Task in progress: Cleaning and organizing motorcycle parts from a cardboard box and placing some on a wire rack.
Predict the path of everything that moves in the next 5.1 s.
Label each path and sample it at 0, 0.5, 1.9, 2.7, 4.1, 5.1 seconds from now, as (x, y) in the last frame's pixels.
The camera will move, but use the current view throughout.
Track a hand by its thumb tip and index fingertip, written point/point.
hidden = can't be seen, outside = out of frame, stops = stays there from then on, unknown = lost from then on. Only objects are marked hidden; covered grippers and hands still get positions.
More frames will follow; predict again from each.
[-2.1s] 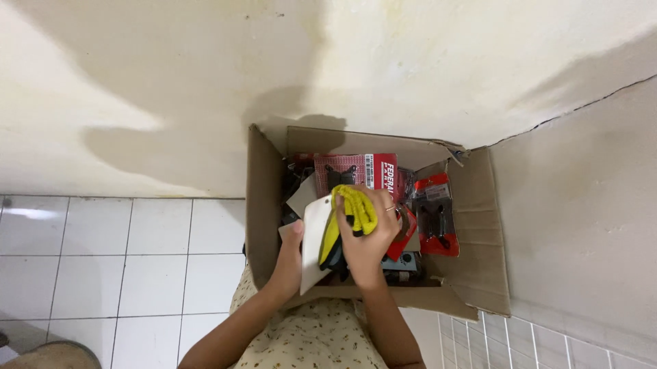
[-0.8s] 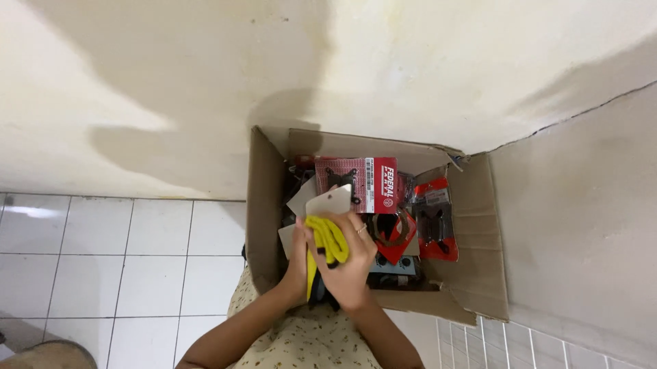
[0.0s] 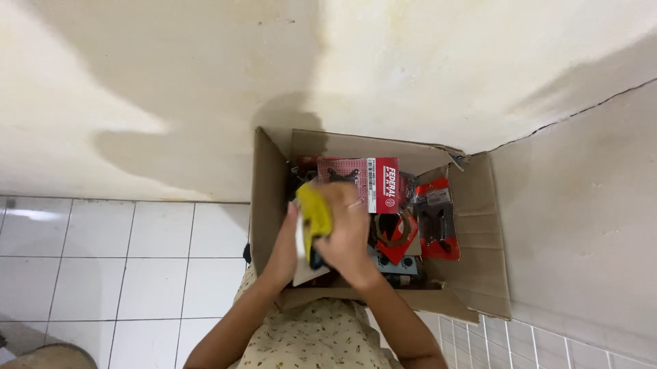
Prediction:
yellow and black cleaning cloth: (314, 215) (336, 200) (310, 267) (304, 220) (345, 231) (367, 236)
spring pack with black and orange card: (307, 242) (307, 237) (292, 197) (298, 208) (295, 217) (316, 255)
left hand: (289, 207)/(318, 208) (302, 204)/(325, 222) (276, 174)/(286, 149) (256, 190)/(313, 171) (241, 184)/(305, 161) (283, 209)/(355, 216)
right hand: (302, 208)/(312, 188) (322, 200)/(330, 179) (302, 276)/(295, 255) (304, 227)/(289, 198) (339, 239)/(340, 211) (336, 291)/(335, 270)

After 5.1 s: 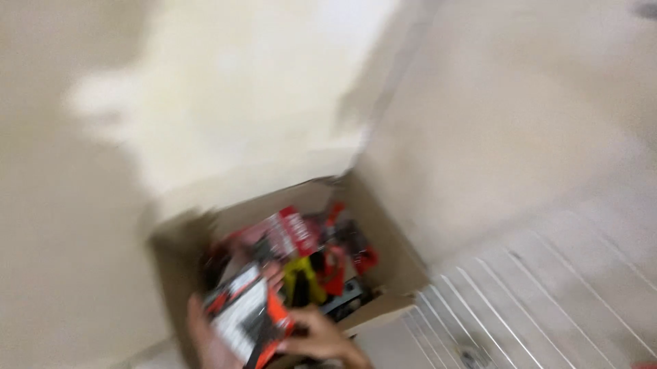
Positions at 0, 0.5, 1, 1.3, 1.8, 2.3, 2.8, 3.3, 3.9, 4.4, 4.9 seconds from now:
spring pack with black and orange card: (246, 318) (292, 348) outside outside outside outside outside outside outside stops
right hand: (283, 343)/(276, 326) outside outside outside outside outside outside outside outside outside outside

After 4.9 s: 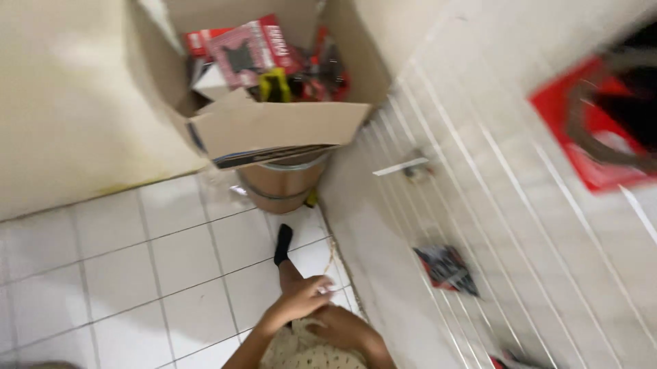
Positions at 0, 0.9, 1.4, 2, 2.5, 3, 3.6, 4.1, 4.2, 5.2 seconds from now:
yellow and black cleaning cloth: (274, 86) (274, 86) (270, 88) (273, 103) (257, 56) (229, 7) (211, 12) (234, 3) (232, 12) (222, 13)
spring pack with black and orange card: hidden (228, 112) (228, 112) (228, 109) (227, 79) (232, 92) (236, 105) (228, 92) stops
left hand: (331, 294)/(332, 286) (155, 73)/(166, 72) (163, 49)/(170, 48) (166, 46)/(172, 45) (206, 47)/(188, 0) (192, 52)/(193, 39) (195, 59)/(193, 48) (185, 49)/(178, 34) (185, 47)/(175, 29) (188, 54)/(174, 28)
right hand: (311, 330)/(306, 316) (253, 50)/(255, 51) (264, 81)/(269, 84) (244, 94)/(251, 94) (222, 37)/(227, 46) (225, 16)/outside (216, 25)/(189, 6) (230, 13)/outside (231, 19)/outside (218, 23)/outside

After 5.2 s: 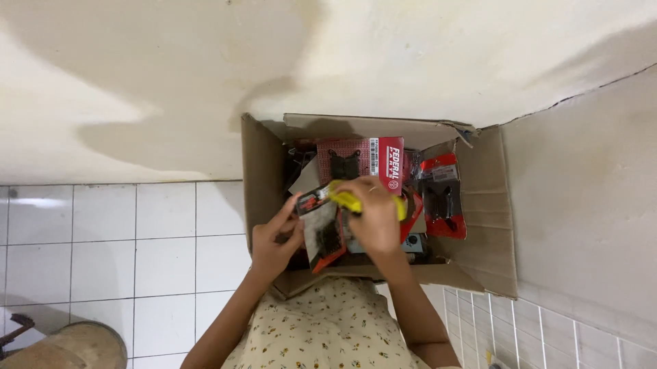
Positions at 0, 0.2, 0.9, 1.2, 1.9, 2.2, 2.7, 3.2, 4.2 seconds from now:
yellow and black cleaning cloth: (359, 203) (371, 206) (352, 201) (334, 224) (341, 222) (328, 239) (323, 242) (319, 252) (347, 198)
spring pack with black and orange card: (322, 227) (323, 221) (306, 212) (289, 207) (304, 209) (275, 195) (303, 208) (310, 205) (320, 201)
left hand: (303, 224)/(297, 193) (300, 220)/(292, 191) (287, 216)/(275, 187) (267, 208)/(250, 181) (266, 195)/(313, 178) (232, 194)/(283, 154) (283, 225)/(318, 221) (281, 209)/(326, 190) (296, 205)/(321, 209)
right hand: (350, 208)/(338, 187) (356, 211)/(347, 190) (342, 213)/(325, 198) (329, 228)/(328, 206) (328, 220)/(333, 204) (316, 238)/(325, 220) (311, 236)/(319, 217) (313, 247)/(317, 232) (321, 223)/(313, 209)

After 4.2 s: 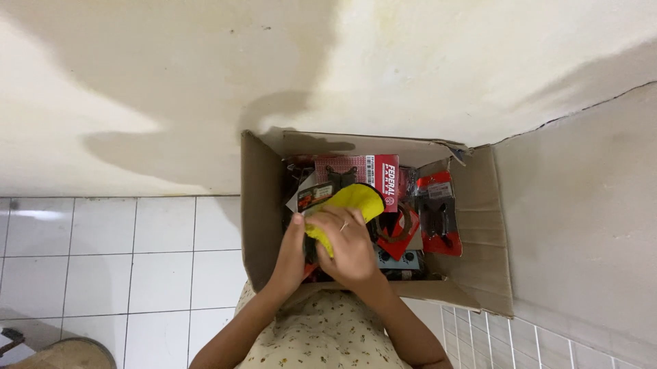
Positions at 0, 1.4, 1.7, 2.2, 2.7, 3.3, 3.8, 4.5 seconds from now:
yellow and black cleaning cloth: (344, 210) (328, 239) (302, 254) (311, 257) (310, 247) (321, 240) (343, 207) (333, 216)
spring pack with black and orange card: (317, 212) (252, 199) (259, 201) (272, 203) (302, 205) (317, 210) (316, 228) (312, 237)
left hand: (294, 216)/(319, 221) (211, 200)/(246, 158) (224, 205)/(262, 165) (243, 203)/(280, 172) (278, 217)/(310, 204) (289, 215)/(323, 204) (294, 210)/(324, 209) (298, 212)/(327, 211)
right hand: (319, 234)/(310, 220) (317, 242)/(322, 222) (297, 252)/(301, 235) (301, 255)/(307, 239) (296, 240)/(305, 224) (311, 232)/(320, 216) (333, 216)/(319, 208) (317, 212)/(315, 207)

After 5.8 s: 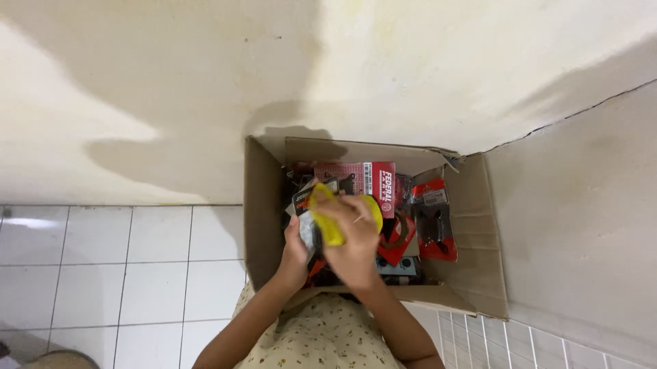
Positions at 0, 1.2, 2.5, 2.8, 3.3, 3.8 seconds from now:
yellow and black cleaning cloth: (334, 214) (322, 220) (320, 226) (297, 266) (323, 240) (314, 239)
spring pack with black and orange card: (311, 222) (301, 219) (281, 207) (277, 203) (275, 220) (298, 210)
left hand: (292, 217)/(320, 210) (271, 212)/(304, 211) (240, 192)/(284, 166) (249, 196)/(269, 167) (246, 238)/(259, 188) (286, 229)/(313, 222)
right hand: (325, 211)/(325, 201) (311, 225)/(304, 215) (320, 226)/(313, 214) (295, 265)/(290, 253) (319, 233)/(325, 222) (307, 229)/(309, 214)

